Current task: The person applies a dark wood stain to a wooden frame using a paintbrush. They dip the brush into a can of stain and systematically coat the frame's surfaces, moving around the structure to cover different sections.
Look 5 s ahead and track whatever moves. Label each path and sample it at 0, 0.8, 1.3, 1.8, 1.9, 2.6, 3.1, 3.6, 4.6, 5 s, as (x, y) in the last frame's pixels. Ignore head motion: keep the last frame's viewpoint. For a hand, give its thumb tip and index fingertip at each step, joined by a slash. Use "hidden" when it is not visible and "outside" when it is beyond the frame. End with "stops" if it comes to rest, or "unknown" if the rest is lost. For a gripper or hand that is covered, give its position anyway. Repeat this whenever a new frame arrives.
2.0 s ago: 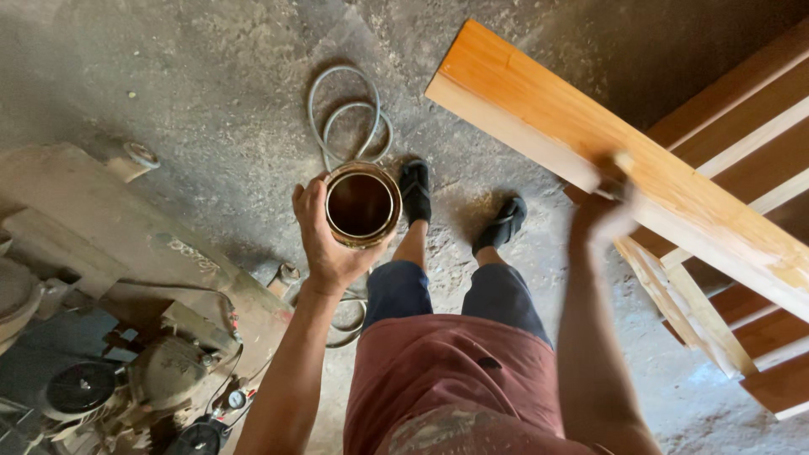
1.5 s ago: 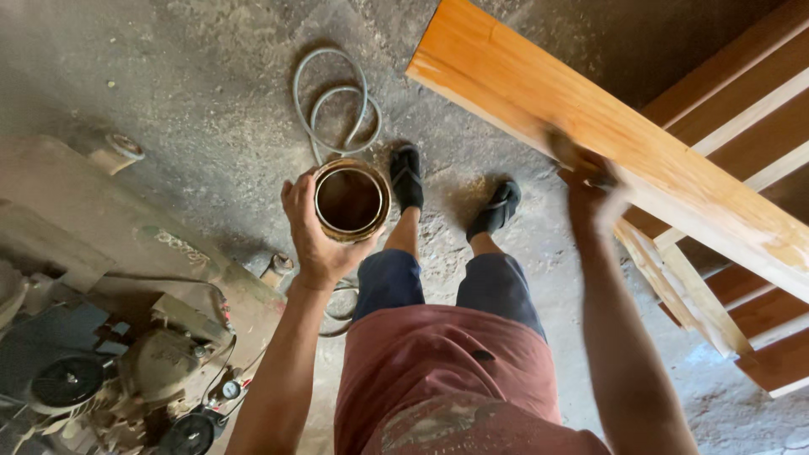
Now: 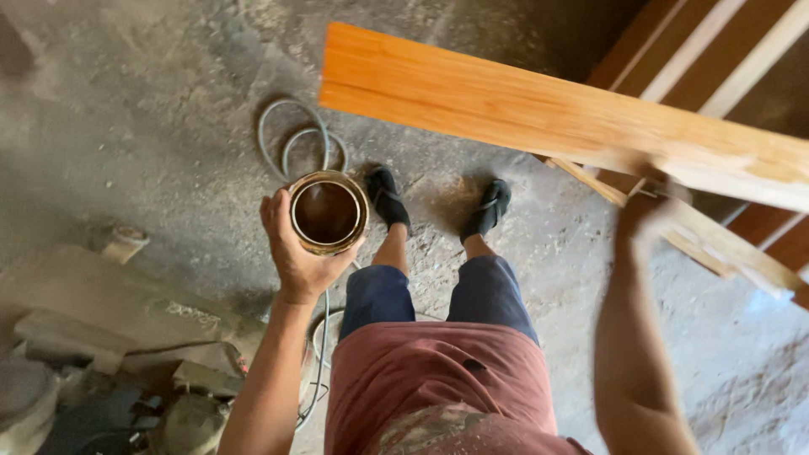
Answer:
open metal can of wood stain: (326, 214) (574, 194) (705, 201) (747, 202) (749, 202) (671, 203) (539, 250) (456, 286) (464, 340) (443, 347)
yellow-handled paintbrush: (655, 181) (777, 217) (745, 233) (791, 265) (805, 267) outside (568, 175) (583, 167) (532, 166) (582, 188)
left hand: (359, 231)/(286, 197) (568, 220)/(584, 162) (682, 236)/(750, 191) (715, 234)/(785, 172) (712, 234)/(787, 169) (649, 237)/(697, 174) (548, 269)/(526, 233) (469, 297)/(440, 274) (498, 338)/(438, 343) (475, 344)/(417, 352)
right hand: (654, 180)/(655, 171) (780, 221)/(791, 220) (727, 215)/(751, 205) outside/(808, 271) outside outside (590, 192)/(587, 181) (614, 198)/(608, 190) (527, 197)/(530, 191) (551, 205)/(558, 195)

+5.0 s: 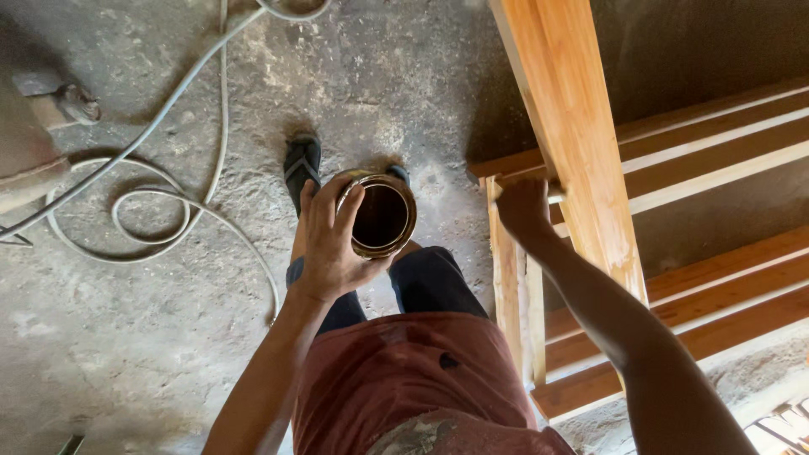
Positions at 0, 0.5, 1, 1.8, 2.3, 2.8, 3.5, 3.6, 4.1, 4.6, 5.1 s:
open metal can of wood stain: (377, 214) (336, 182) (285, 145) (271, 129) (275, 130) (277, 116) (466, 219) (506, 254) (636, 347) (666, 326) (681, 308)
yellow-handled paintbrush: (536, 192) (521, 157) (490, 26) outside outside (560, 118) (602, 279) (607, 306) (612, 304) (648, 364) (629, 287)
left hand: (401, 242)/(359, 186) (365, 210)/(302, 149) (324, 179)/(238, 109) (310, 167)/(233, 85) (309, 173)/(237, 83) (311, 162)/(245, 67) (451, 250)/(484, 182) (483, 277)/(532, 225) (617, 373)/(657, 321) (637, 350)/(703, 306) (650, 328)/(718, 286)
right hand: (500, 191)/(511, 187) (486, 151)/(496, 141) (454, 63)/(464, 54) outside outside outside (612, 277)/(615, 284) (614, 308)/(621, 317) (602, 310)/(608, 306) (652, 368)/(647, 363) (627, 298)/(631, 290)

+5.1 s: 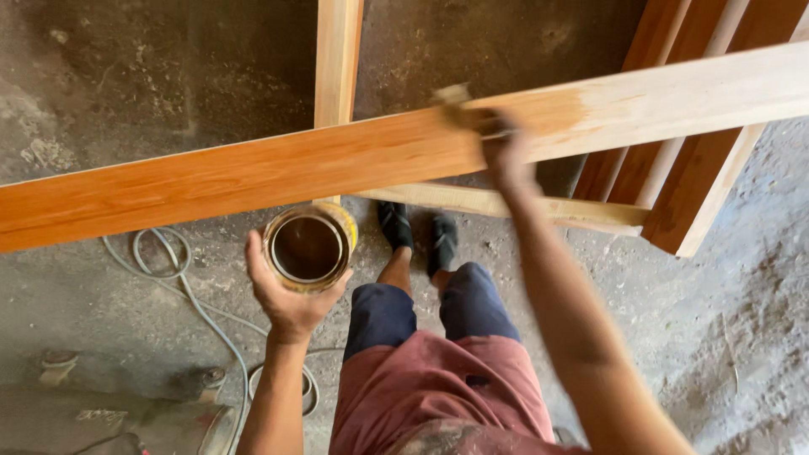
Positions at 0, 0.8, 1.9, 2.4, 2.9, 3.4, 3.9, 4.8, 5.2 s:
open metal can of wood stain: (310, 246) (497, 201) (639, 166) (544, 209) (530, 228) (545, 223) (471, 264) (419, 349) (443, 357)
yellow-handled paintbrush: (474, 116) (649, 182) outside (610, 130) (544, 122) outside (664, 143) (657, 152) (529, 171)
left hand: (346, 269)/(250, 234) (515, 225)/(480, 181) (639, 203)/(637, 138) (559, 230)/(532, 188) (546, 247)/(510, 209) (563, 248)/(520, 206) (501, 272)/(433, 264) (451, 345)/(389, 358) (472, 353)/(412, 368)
right hand: (490, 125)/(481, 114) (639, 180)/(646, 169) outside (636, 135)/(631, 127) (567, 137)/(564, 124) outside (673, 149)/(675, 137) (647, 152)/(640, 147) (552, 203)/(536, 197)

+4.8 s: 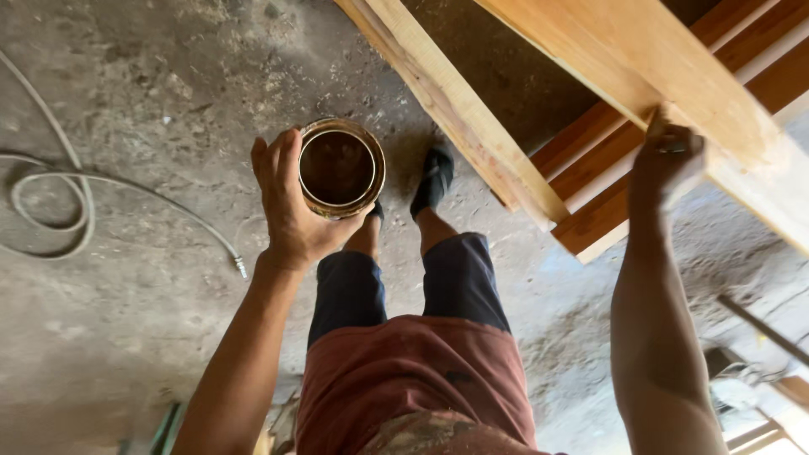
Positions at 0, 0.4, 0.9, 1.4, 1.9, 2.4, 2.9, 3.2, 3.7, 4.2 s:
open metal can of wood stain: (338, 168) (354, 205) (410, 236) (386, 248) (330, 240) (317, 211) (291, 199) (249, 197) (193, 169) (185, 104)
yellow-handled paintbrush: (664, 130) (543, 83) (570, 91) (516, 52) (515, 68) (521, 99) (436, 17) outside outside outside
left hand: (372, 198)/(297, 141) (385, 225)/(311, 189) (438, 248)/(376, 227) (418, 257)/(351, 242) (369, 248)/(286, 234) (354, 227)/(269, 199) (331, 214)/(241, 183) (302, 208)/(195, 187) (258, 174)/(123, 160) (259, 116)/(101, 87)
right hand: (656, 126)/(654, 118) (536, 135)/(527, 118) (559, 129)/(567, 130) (492, 86)/(500, 84) (486, 114)/(483, 87) (496, 135)/(488, 119) outside outside outside outside

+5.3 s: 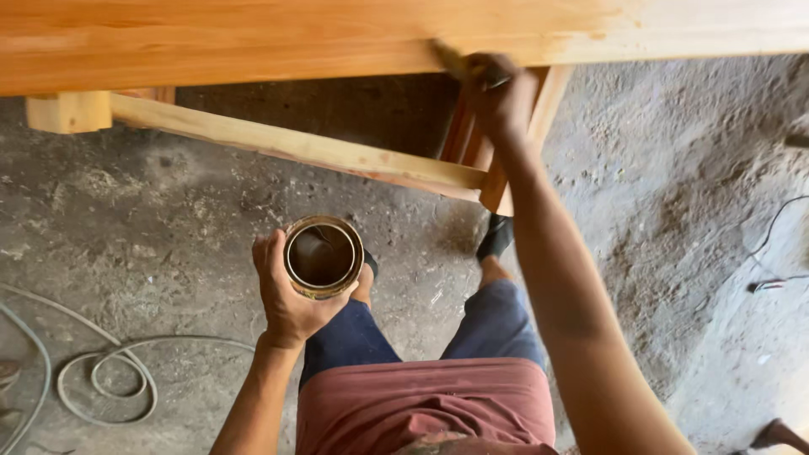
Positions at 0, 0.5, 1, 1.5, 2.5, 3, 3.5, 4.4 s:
open metal can of wood stain: (321, 255) (503, 221) (543, 251) (533, 247) (506, 243) (531, 215) (590, 174) (670, 90)
yellow-handled paintbrush: (468, 70) (653, 63) (607, 67) (645, 87) (495, 94) (686, 159) (650, 178) (641, 34)
left hand: (353, 279)/(280, 236) (527, 242)/(465, 212) (565, 253)/(513, 249) (557, 250)/(503, 250) (533, 244)/(480, 238) (551, 226)/(526, 195) (602, 200)/(599, 145) (675, 124)/(663, 64)
right hand: (487, 78)/(484, 70) (657, 64)/(652, 58) (603, 108)/(601, 97) (622, 109)/(624, 100) (504, 113)/(500, 107) (679, 159)/(684, 146) (638, 185)/(645, 174) (655, 50)/(654, 39)

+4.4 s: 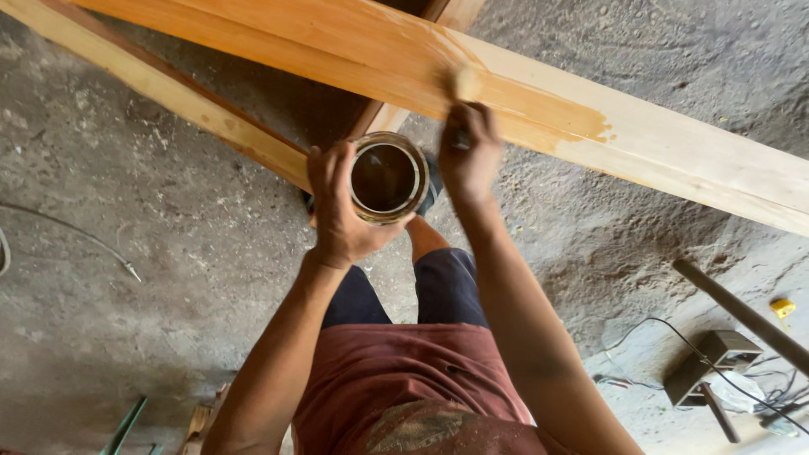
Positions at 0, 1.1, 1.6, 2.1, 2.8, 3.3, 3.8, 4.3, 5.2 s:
open metal can of wood stain: (386, 178) (269, 188) (218, 176) (256, 189) (347, 208) (454, 229) (571, 238) (678, 230) (685, 198)
yellow-handled paintbrush: (461, 105) (632, 108) (293, 20) (473, 127) (558, 167) (756, 238) (731, 222) (789, 302) (739, 263)
left hand: (411, 211)/(346, 152) (317, 212)/(215, 172) (266, 202)/(151, 163) (293, 218)/(197, 169) (378, 233)/(303, 184) (471, 251)/(432, 202) (563, 265)/(574, 210) (655, 256)/(721, 209) (657, 229)/(730, 169)
right hand: (472, 127)/(472, 115) (641, 89)/(638, 92) (316, 37)/(315, 22) (487, 133)/(480, 114) (546, 169)/(546, 161) (764, 219)/(749, 219) (752, 224)/(745, 230) (791, 314)/(794, 308) (739, 264)/(741, 260)

